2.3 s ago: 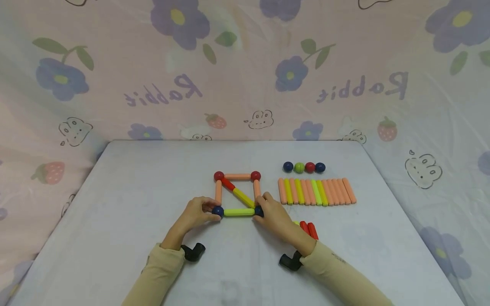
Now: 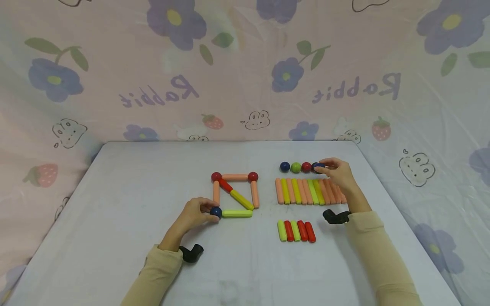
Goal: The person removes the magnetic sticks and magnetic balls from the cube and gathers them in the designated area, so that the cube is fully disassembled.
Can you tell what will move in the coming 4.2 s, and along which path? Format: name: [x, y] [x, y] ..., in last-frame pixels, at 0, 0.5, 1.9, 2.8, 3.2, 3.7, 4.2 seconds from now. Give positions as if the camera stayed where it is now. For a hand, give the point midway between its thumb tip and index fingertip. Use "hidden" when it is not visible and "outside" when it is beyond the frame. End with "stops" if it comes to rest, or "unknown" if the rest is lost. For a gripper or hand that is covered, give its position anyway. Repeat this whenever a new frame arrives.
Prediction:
right hand: [321, 165] [333, 162] [319, 169] [237, 211] [223, 216] [222, 216] [224, 213]

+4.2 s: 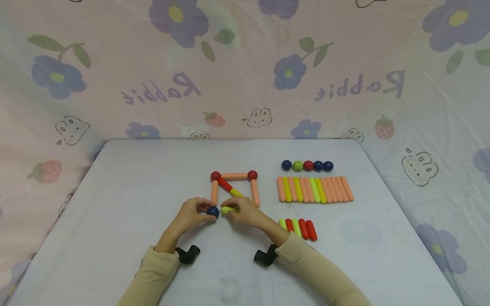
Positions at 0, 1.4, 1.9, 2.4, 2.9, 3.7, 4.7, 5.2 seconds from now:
long lime green magnetic stick: [232, 210] [297, 192] [331, 187] [349, 185] [355, 188] [352, 190] [348, 189] [346, 188]
right hand: [226, 211] [294, 189] [330, 180] [351, 175] [358, 183] [357, 187] [342, 183] [292, 185]

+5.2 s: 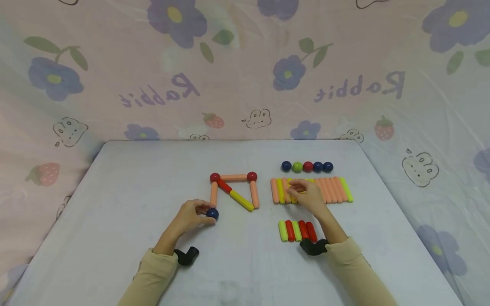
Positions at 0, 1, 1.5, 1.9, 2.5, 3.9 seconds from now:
long peach magnetic stick: [254, 195] [254, 193] [255, 193] [258, 194] [277, 192] [354, 189]
right hand: [292, 187] [255, 187] [256, 183] [258, 183] [277, 183] [357, 181]

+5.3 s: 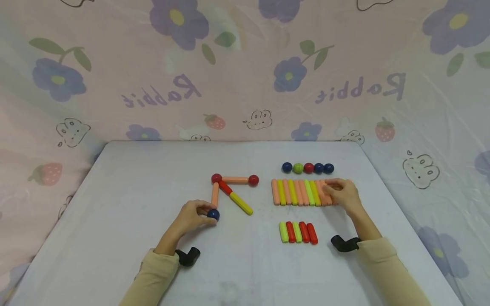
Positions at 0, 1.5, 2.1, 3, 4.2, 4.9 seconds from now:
long yellow magnetic stick: [241, 203] [238, 200] [243, 198] [269, 190] stops
right hand: [327, 185] [235, 198] [239, 195] [268, 180] [235, 186] [221, 185]

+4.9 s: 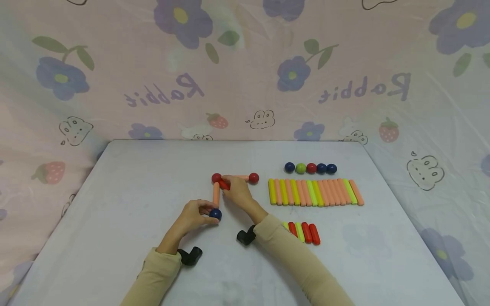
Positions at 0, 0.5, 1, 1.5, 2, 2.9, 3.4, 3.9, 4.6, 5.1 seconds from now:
short red magnetic stick: [224, 184] [224, 185] [224, 185] [233, 193] [254, 191] [297, 209] [319, 225] [320, 232] stops
left hand: [219, 216] [220, 216] [219, 217] [215, 216] [214, 217] [214, 217] [214, 217] [214, 216] [205, 195] [213, 176]
right hand: [223, 184] [225, 184] [225, 186] [232, 190] [254, 188] [298, 205] [319, 222] [320, 229] [256, 224] [215, 217]

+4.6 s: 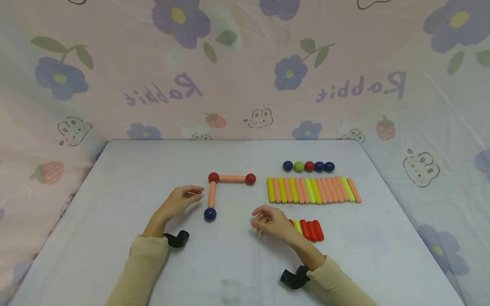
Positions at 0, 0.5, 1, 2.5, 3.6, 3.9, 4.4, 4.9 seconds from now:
dark blue magnetic ball: [210, 214] [210, 215] [210, 215] [241, 210] [249, 202] [253, 194] [263, 177] [271, 167]
red magnetic ball: [214, 178] [213, 177] [213, 179] [202, 203] [205, 210] stops
red magnetic ball: [250, 178] [250, 178] [250, 178] [215, 172] [205, 176] stops
long peach magnetic stick: [211, 195] [211, 195] [212, 197] [221, 208] [226, 209] stops
long peach magnetic stick: [232, 178] [232, 178] [232, 178] [209, 186] [205, 190] stops
left hand: [204, 193] [211, 175] [215, 177] [207, 203] [214, 215] stops
right hand: [255, 222] [214, 216] [210, 218] [238, 215] [243, 206] [252, 197] [262, 178] [272, 167]

